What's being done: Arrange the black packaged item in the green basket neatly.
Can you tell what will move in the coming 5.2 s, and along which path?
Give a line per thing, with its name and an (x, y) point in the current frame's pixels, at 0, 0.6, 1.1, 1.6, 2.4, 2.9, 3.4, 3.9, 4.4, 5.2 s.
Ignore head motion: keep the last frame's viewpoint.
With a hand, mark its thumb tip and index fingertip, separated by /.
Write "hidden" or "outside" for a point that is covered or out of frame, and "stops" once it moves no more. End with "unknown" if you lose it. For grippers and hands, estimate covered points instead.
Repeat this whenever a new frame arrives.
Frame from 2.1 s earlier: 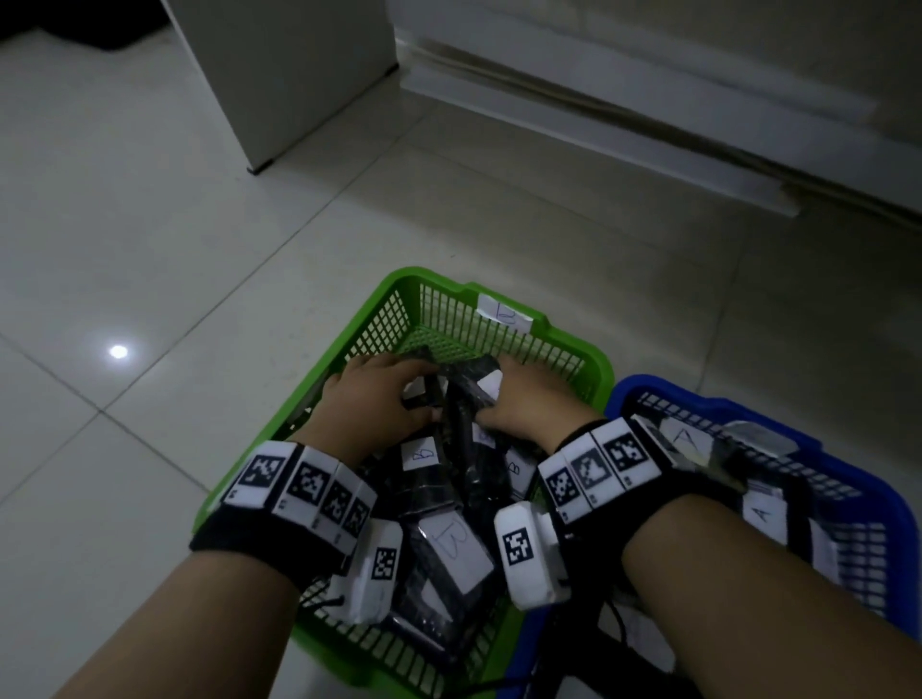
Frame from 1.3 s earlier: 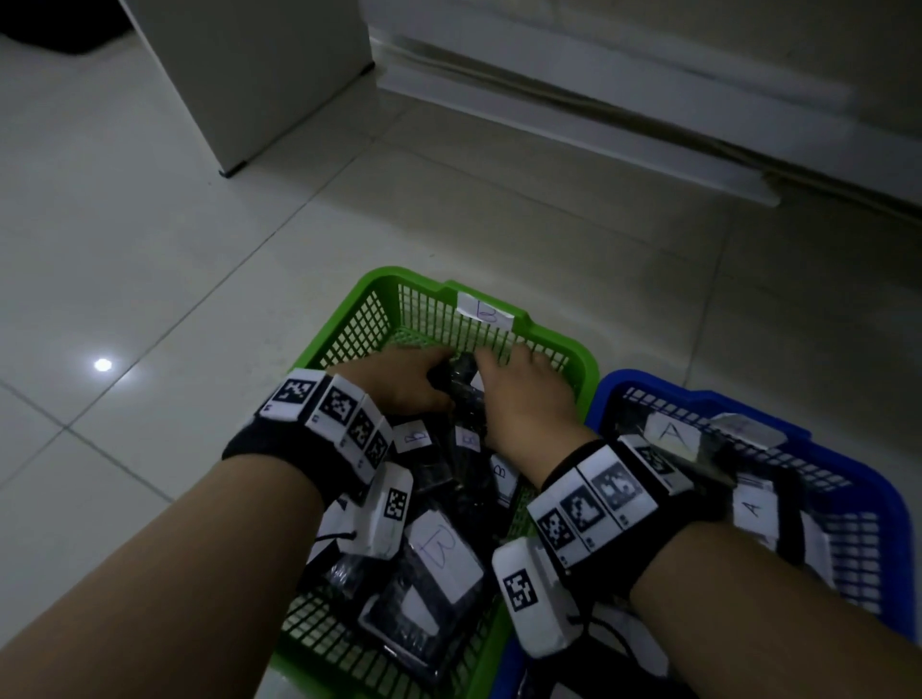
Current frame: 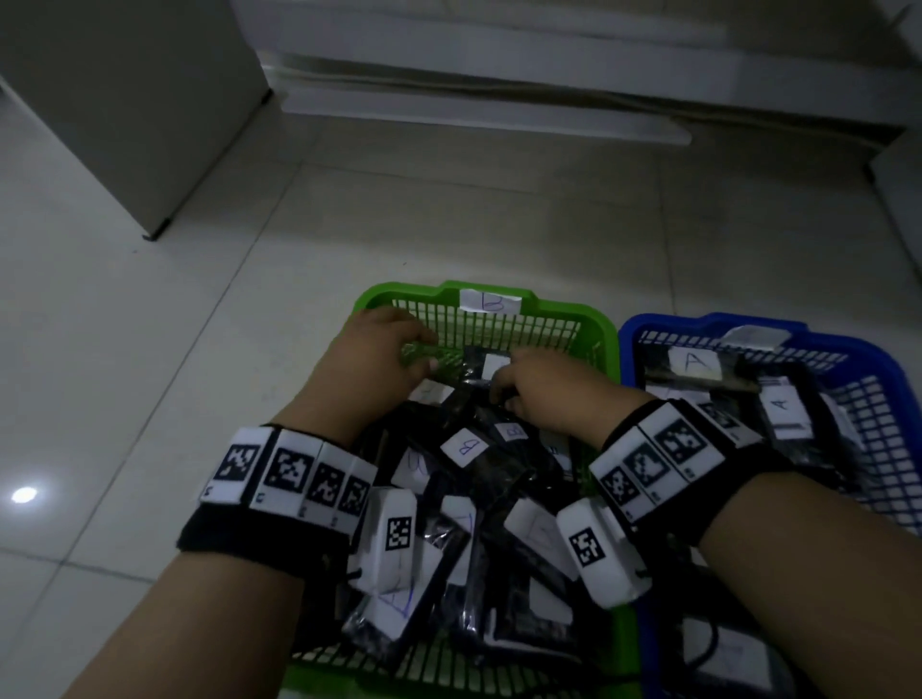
black packet with white B label: (490, 368) (425, 366) (428, 360) (436, 347) stops
black packet with small B label: (510, 434) (510, 434) (510, 434) (510, 434) (494, 421) (496, 350) (525, 358) stops
left hand: (432, 362)/(432, 333) (353, 396)/(370, 331) (346, 390)/(375, 344) (414, 394)/(462, 382) (397, 340)/(413, 311) (427, 397)/(448, 386) (418, 418)/(470, 411) (409, 428)/(437, 400) (414, 371)/(414, 356) (427, 422)/(459, 407)
right hand: (510, 400)/(493, 400) (456, 354)/(434, 332) (474, 372)/(455, 341) (507, 391)/(496, 390) (486, 464)/(505, 401) (539, 359)/(526, 331) (517, 448)/(536, 417) (530, 455)/(521, 426) (527, 423)/(488, 384) (541, 448)/(501, 460)

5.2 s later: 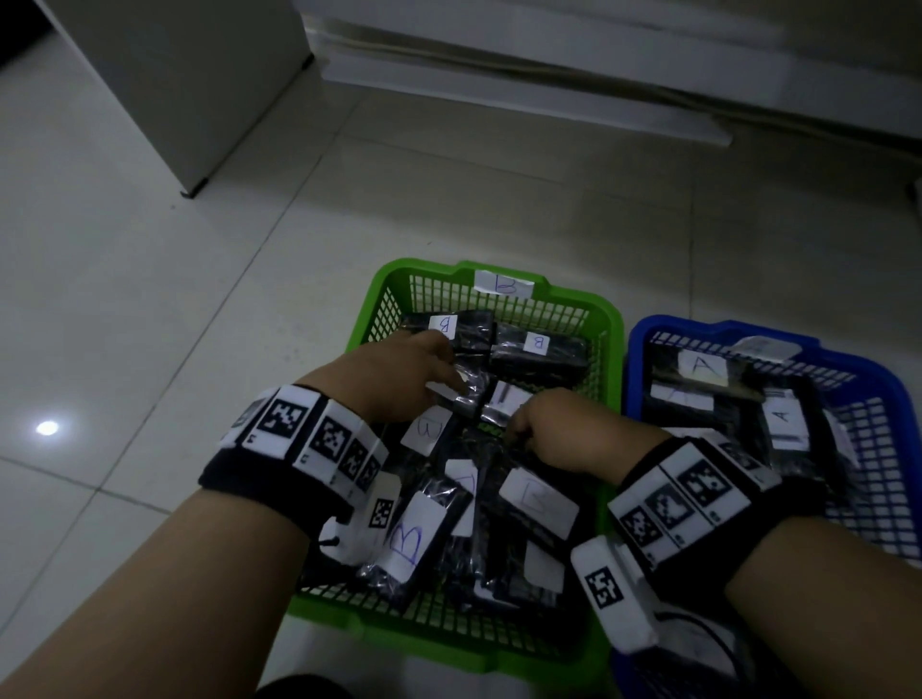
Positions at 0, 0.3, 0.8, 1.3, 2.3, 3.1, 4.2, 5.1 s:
shiny black wrapped packet: hidden hidden hidden (446, 356) (469, 343) (462, 326) (444, 324) (444, 324)
black packet with faint B label: hidden hidden (537, 417) (536, 449) (522, 366) (528, 335) (542, 337) (542, 337)
black packet with white B label: hidden hidden hidden (470, 432) (470, 432) (470, 432) (472, 432) (426, 391)
black packet with large B label: (537, 500) (537, 500) (537, 500) (537, 500) (537, 500) (537, 500) (531, 505) (512, 494)
left hand: (438, 397)/(470, 386) (434, 409)/(471, 393) (470, 449)/(464, 422) (399, 319)/(405, 311) (441, 385)/(443, 367) (437, 347)/(433, 320) (470, 468)/(491, 385) (396, 351)/(390, 346)
right hand: (543, 432)/(504, 440) (494, 442)/(504, 429) (511, 446)/(516, 391) (503, 453)/(497, 412) (549, 373)/(527, 370) (559, 343)/(533, 327) (536, 478)/(525, 445) (525, 430)/(513, 422)

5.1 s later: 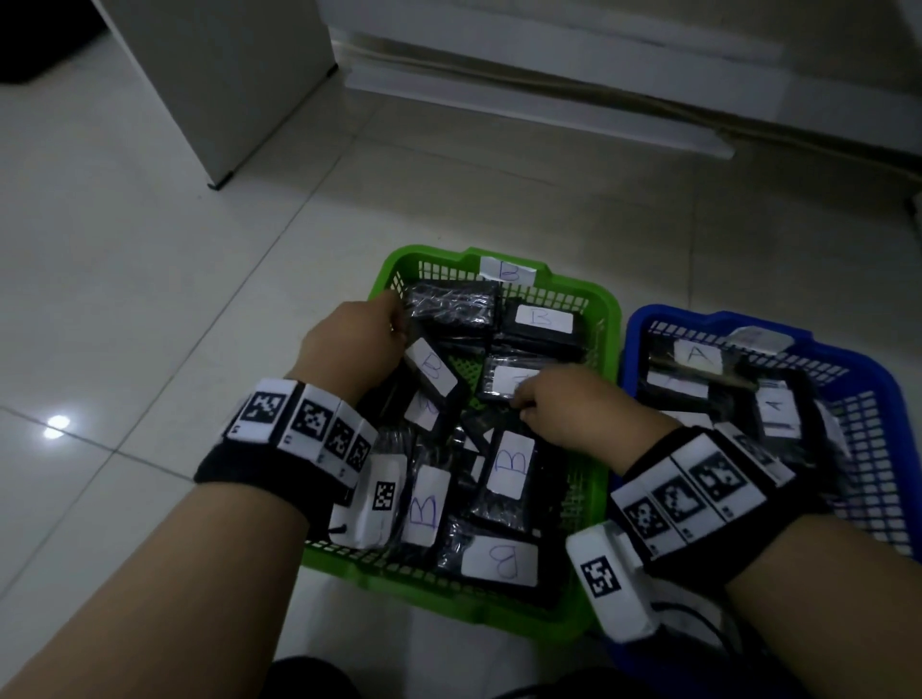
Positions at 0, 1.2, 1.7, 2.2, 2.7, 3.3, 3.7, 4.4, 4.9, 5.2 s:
black packet with white B label: (431, 366) (420, 372) (433, 350) (510, 375) (522, 378) stops
black packet with large B label: (510, 464) (510, 464) (510, 464) (510, 464) (499, 449) (489, 441) (482, 440) (513, 391) (502, 385) (510, 380)
black packet with white B label: (422, 412) (422, 412) (422, 412) hidden hidden (414, 380) stops
left hand: (404, 328)/(399, 323) (383, 334)/(399, 331) (399, 324)/(406, 319) (457, 420)/(438, 356) (450, 403)/(426, 364) (396, 337)/(393, 326) (386, 337)/(393, 330) stops
right hand: (523, 408)/(512, 403) (541, 394)/(516, 360) (447, 370)/(458, 314) (522, 390)/(522, 345) (497, 473)/(484, 427) (516, 473)/(497, 432) (498, 469)/(488, 417) (499, 471)/(478, 455) (513, 403)/(506, 408) (532, 411)/(526, 418)

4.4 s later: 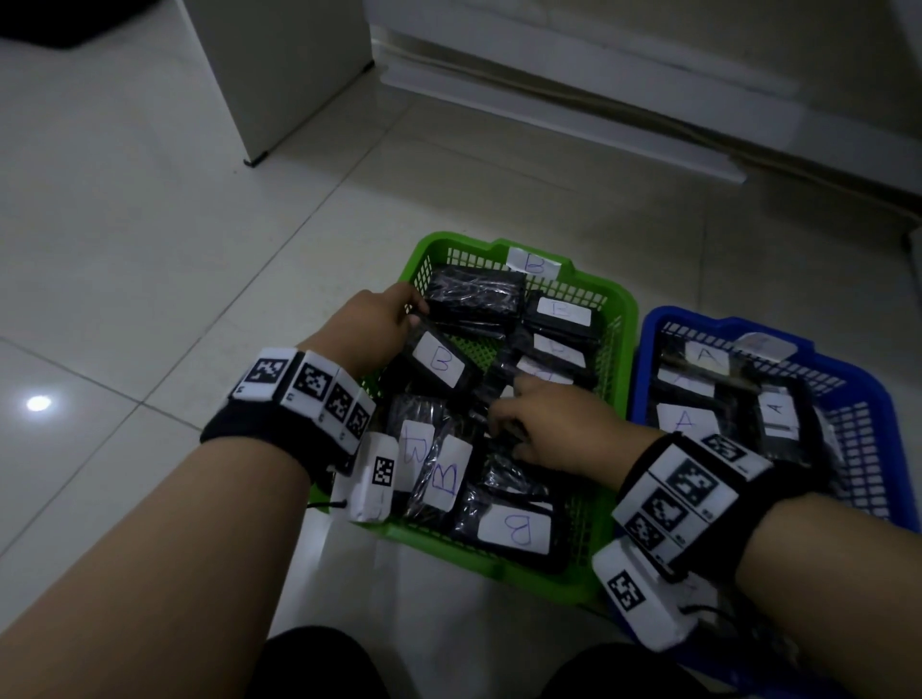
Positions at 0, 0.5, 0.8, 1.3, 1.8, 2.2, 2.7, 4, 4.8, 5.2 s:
black packet with large B label: (533, 375) (520, 370) (526, 369) (515, 371) (545, 358) stops
black packet with white B label: (439, 359) (437, 359) (437, 361) (438, 360) (437, 362) (437, 361) (436, 361) (460, 342) (456, 348) hidden
black packet with red B label: hidden hidden hidden hidden hidden hidden hidden hidden (414, 303) (456, 350)
left hand: (414, 313)/(421, 309) (415, 313)/(420, 308) (415, 313)/(420, 309) (416, 314)/(421, 309) (414, 316)/(422, 311) (414, 314)/(421, 311) (414, 316)/(422, 311) (413, 348)/(418, 306) (433, 278)/(414, 241) (440, 322)/(463, 317)
right hand: (515, 448)/(495, 433) (533, 385)/(525, 391) (549, 396)/(541, 403) (538, 409)/(523, 390) (505, 457)/(494, 449) (517, 470)/(523, 469) (519, 442)/(520, 442) (477, 411)/(460, 386) (523, 384)/(510, 368) (523, 384)/(511, 373)

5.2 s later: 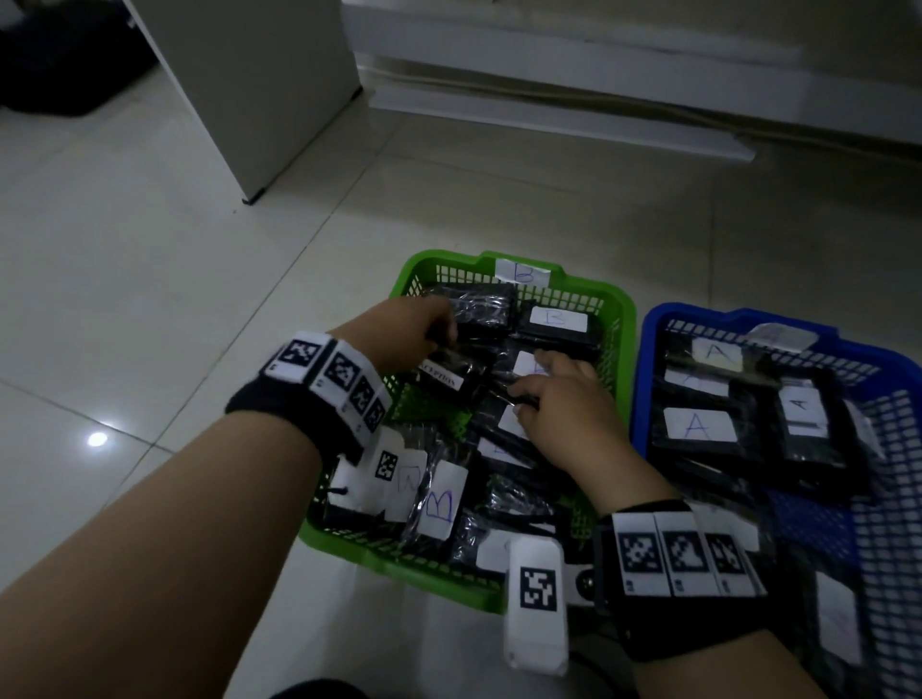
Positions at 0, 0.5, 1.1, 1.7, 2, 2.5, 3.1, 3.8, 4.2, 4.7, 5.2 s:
black packet with bold blue B label: (441, 500) (441, 500) (441, 500) (441, 500) (441, 500) (441, 500) (464, 439) (511, 445) (546, 436) (539, 451) (544, 430)
black packet with red B label: (444, 370) (451, 364) (440, 373) (454, 380) (462, 366) (447, 360) stops
black packet in crinkled wrap: (406, 481) (406, 481) (406, 481) (406, 481) (406, 481) (406, 481) (421, 419) (425, 416) (438, 443) (446, 472) (441, 407)
left hand: (428, 342)/(451, 335) (447, 361)/(460, 330) (440, 341)/(452, 328) (437, 393)/(453, 363) (449, 380)/(447, 348) (449, 452)/(437, 422) (418, 379)/(422, 361) (417, 436)/(419, 403) (411, 458)/(433, 419) (412, 493)/(423, 458) (421, 431)/(412, 367)
right hand: (516, 399)/(506, 388) (515, 400)/(507, 389) (513, 400)/(505, 386) (523, 398)/(501, 405) (522, 450)/(499, 451) (538, 455)/(534, 442) (478, 404)/(476, 397) (517, 457)/(496, 402) (522, 415)/(534, 386) (522, 425)/(525, 407) (533, 395)/(536, 373)

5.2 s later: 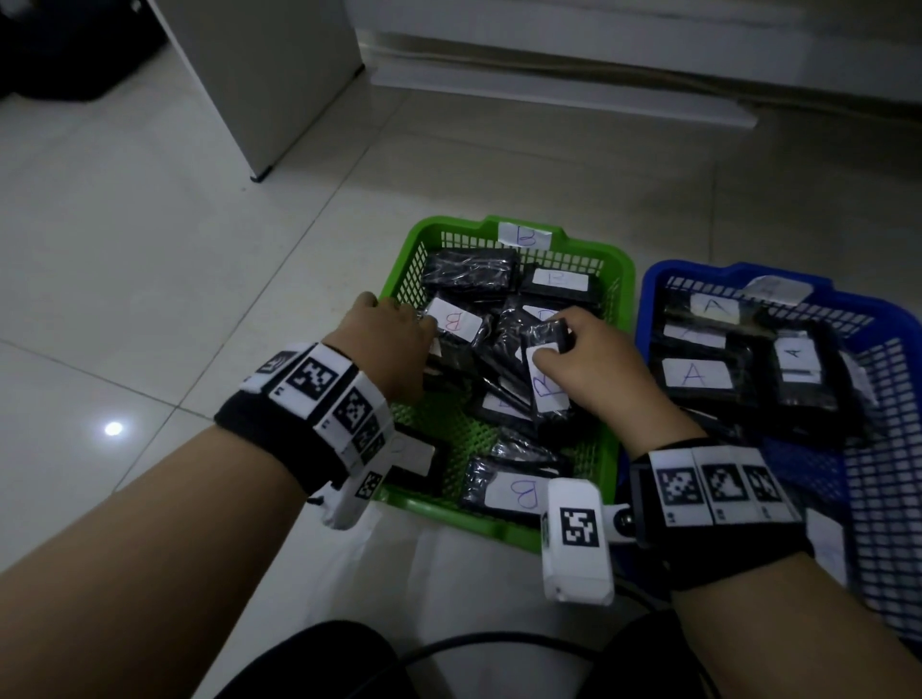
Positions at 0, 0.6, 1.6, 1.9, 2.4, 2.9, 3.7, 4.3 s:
black packet with bold blue B label: (546, 378) (532, 392) (530, 393) (527, 395) (526, 396) (521, 394) (423, 406) (433, 369)
black packet in crinkled wrap: (448, 360) hidden (438, 389) (424, 383) (441, 395) (441, 395) hidden hidden
black packet with white label: (412, 455) (412, 455) (412, 455) (412, 455) (402, 429) (418, 379) (387, 397) hidden
left hand: (429, 385)/(420, 327) (463, 400)/(434, 334) (396, 431)/(408, 397) (371, 447)/(388, 383) (384, 398)/(389, 384) (392, 389)/(394, 362) (376, 372)/(407, 353) (383, 372)/(415, 352)
right hand: (535, 345)/(539, 326) (525, 370)/(524, 347) (521, 372)/(524, 352) (521, 373)/(524, 353) (518, 375)/(523, 361) (513, 371)/(516, 355) (442, 396)/(439, 381) (457, 352)/(448, 360)

